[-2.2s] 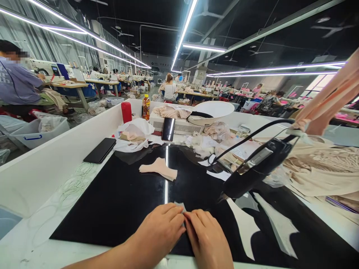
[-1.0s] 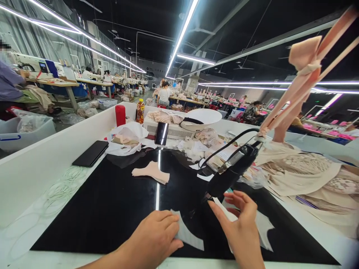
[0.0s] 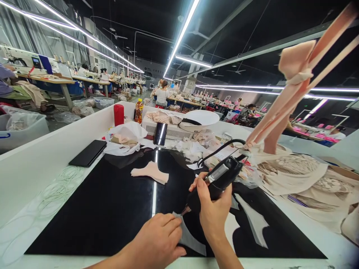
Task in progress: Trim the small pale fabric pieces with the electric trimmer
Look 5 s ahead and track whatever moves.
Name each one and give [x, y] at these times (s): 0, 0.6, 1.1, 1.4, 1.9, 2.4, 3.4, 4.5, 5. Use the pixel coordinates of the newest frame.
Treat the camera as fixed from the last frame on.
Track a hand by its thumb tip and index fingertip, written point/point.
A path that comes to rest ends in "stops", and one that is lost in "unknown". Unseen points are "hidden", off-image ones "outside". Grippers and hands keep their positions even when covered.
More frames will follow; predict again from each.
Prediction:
black electric trimmer: [216, 182] [217, 182] [213, 181] [213, 180] [209, 178] [245, 196] [270, 218] [242, 208] [218, 200]
pale grey curved fabric piece: [187, 235] [187, 235] [187, 235] [187, 235] [186, 233] [188, 234] [189, 233] [177, 226] [173, 232]
left hand: [189, 251]/[181, 234] [188, 251]/[181, 233] [188, 249]/[181, 234] [189, 251]/[182, 233] [187, 250]/[182, 232] [186, 248]/[185, 231] [186, 248]/[184, 231] [154, 240]/[164, 224] [153, 233]/[156, 235]
right hand: [198, 177]/[208, 176] [200, 176]/[208, 175] [195, 176]/[204, 173] [195, 175]/[202, 174] [191, 173]/[196, 173] [218, 190]/[225, 188] [237, 206]/[246, 200] [214, 199]/[220, 193] [190, 190]/[198, 188]

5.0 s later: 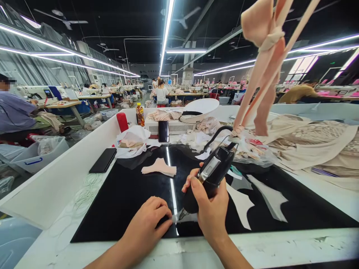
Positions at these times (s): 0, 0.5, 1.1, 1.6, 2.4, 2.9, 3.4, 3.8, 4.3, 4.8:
black electric trimmer: [210, 177] [202, 177] [207, 180] [198, 179] [201, 183] [225, 176] [223, 172] [217, 170] [218, 174] [218, 180]
pale grey curved fabric piece: [187, 217] [185, 219] [185, 221] [182, 221] [182, 223] [190, 215] [193, 216] stops
left hand: [168, 219]/[171, 221] [170, 222]/[173, 224] [168, 232]/[174, 226] [169, 234]/[173, 225] [164, 228]/[169, 225] [172, 221]/[182, 206] [185, 229]/[196, 204] [188, 235]/[195, 202] [188, 236]/[194, 204] [186, 240]/[194, 202]
right hand: [190, 175]/[198, 173] [183, 179]/[193, 171] [187, 181]/[197, 172] [178, 178]/[189, 170] [182, 184]/[191, 176] [206, 171]/[214, 167] [205, 170]/[214, 166] [200, 168]/[210, 163] [200, 171]/[210, 165] [199, 179]/[207, 171]

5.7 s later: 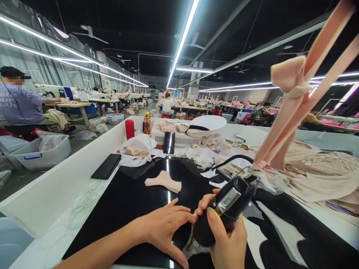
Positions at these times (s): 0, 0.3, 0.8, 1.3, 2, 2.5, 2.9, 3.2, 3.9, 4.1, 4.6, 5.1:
black electric trimmer: [227, 207] [231, 197] [240, 192] [233, 192] [228, 190] [229, 191] [231, 195] [229, 198] [231, 209] [233, 209] [255, 210] [237, 205]
pale grey curved fabric piece: [194, 247] [195, 234] [186, 221] [189, 228] [188, 232] [188, 233] [188, 233] [187, 234] [187, 234] [188, 231] [193, 242] [194, 253]
left hand: outside/[202, 224] [186, 253]/[183, 242] [172, 201]/[177, 205] [187, 230]/[193, 222] [193, 268]/[201, 225] [192, 268]/[201, 225] outside/[201, 226] outside/[201, 227] [192, 267]/[201, 227] [192, 267]/[200, 225] [190, 236]/[190, 244] [189, 256]/[196, 245]
right hand: [207, 203]/[214, 195] [212, 191]/[219, 188] [217, 187]/[225, 186] [212, 187]/[220, 184] [210, 186]/[217, 183] [211, 187]/[219, 184] [212, 191]/[222, 185] [210, 194]/[218, 189] [211, 206]/[220, 196] [212, 205]/[221, 196] [232, 203]/[244, 198] [216, 199]/[226, 192]

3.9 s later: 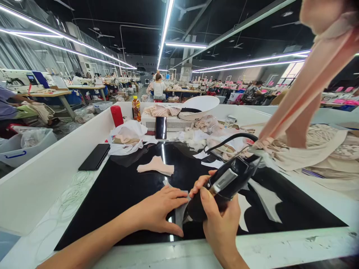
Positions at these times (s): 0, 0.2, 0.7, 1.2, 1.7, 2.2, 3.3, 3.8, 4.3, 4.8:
black electric trimmer: [220, 187] [222, 187] [243, 186] [226, 183] [228, 187] [231, 190] [225, 184] [222, 188] [216, 192] [248, 179]
pale grey curved fabric piece: [180, 212] [181, 210] [185, 219] [187, 228] [185, 226] [186, 225] [185, 212] [183, 214] [183, 216] [194, 212]
left hand: [185, 239]/[193, 205] [184, 239]/[192, 203] [182, 214]/[183, 220] [182, 231]/[188, 221] [184, 225]/[188, 215] [182, 226]/[188, 215] [187, 237]/[192, 224] [188, 244]/[186, 225] [185, 250]/[190, 224] [194, 239]/[197, 220]
right hand: [200, 186]/[210, 176] [202, 186]/[211, 176] [221, 181]/[233, 175] [205, 179]/[216, 172] [205, 185]/[215, 177] [207, 189]/[217, 179] [204, 181]/[214, 174] [201, 187]/[211, 177] [195, 191]/[204, 181] [226, 173]/[238, 169]

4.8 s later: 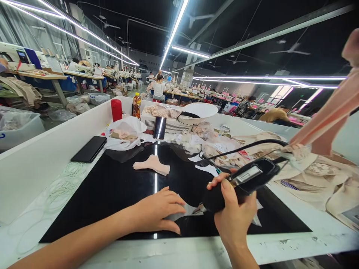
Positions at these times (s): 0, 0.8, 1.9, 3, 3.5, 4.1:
black electric trimmer: [241, 183] [230, 184] [235, 186] [242, 187] [239, 186] [232, 186]
left hand: [185, 236]/[188, 219] [181, 239]/[190, 221] [179, 236]/[188, 221] [177, 234]/[186, 221] [176, 233]/[186, 221] [176, 215]/[185, 213]
right hand: [222, 176]/[233, 173] [214, 178]/[222, 175] [217, 178]/[223, 177] [225, 180]/[230, 178] [221, 179]/[225, 178] [214, 179]/[220, 179]

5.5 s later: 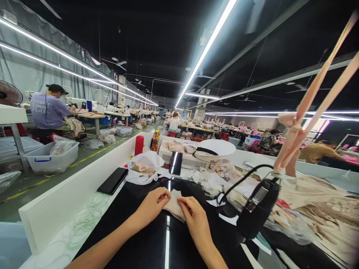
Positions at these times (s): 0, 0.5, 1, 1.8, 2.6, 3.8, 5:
sheer grey mesh piece: hidden hidden [270, 257] [270, 257] [270, 257] [273, 258] outside
left hand: [168, 199]/[170, 201] [165, 202]/[167, 206] [167, 205]/[169, 200] outside outside outside outside
right hand: [181, 201]/[176, 203] [176, 203]/[172, 205] outside outside outside [273, 230]/[273, 237] outside

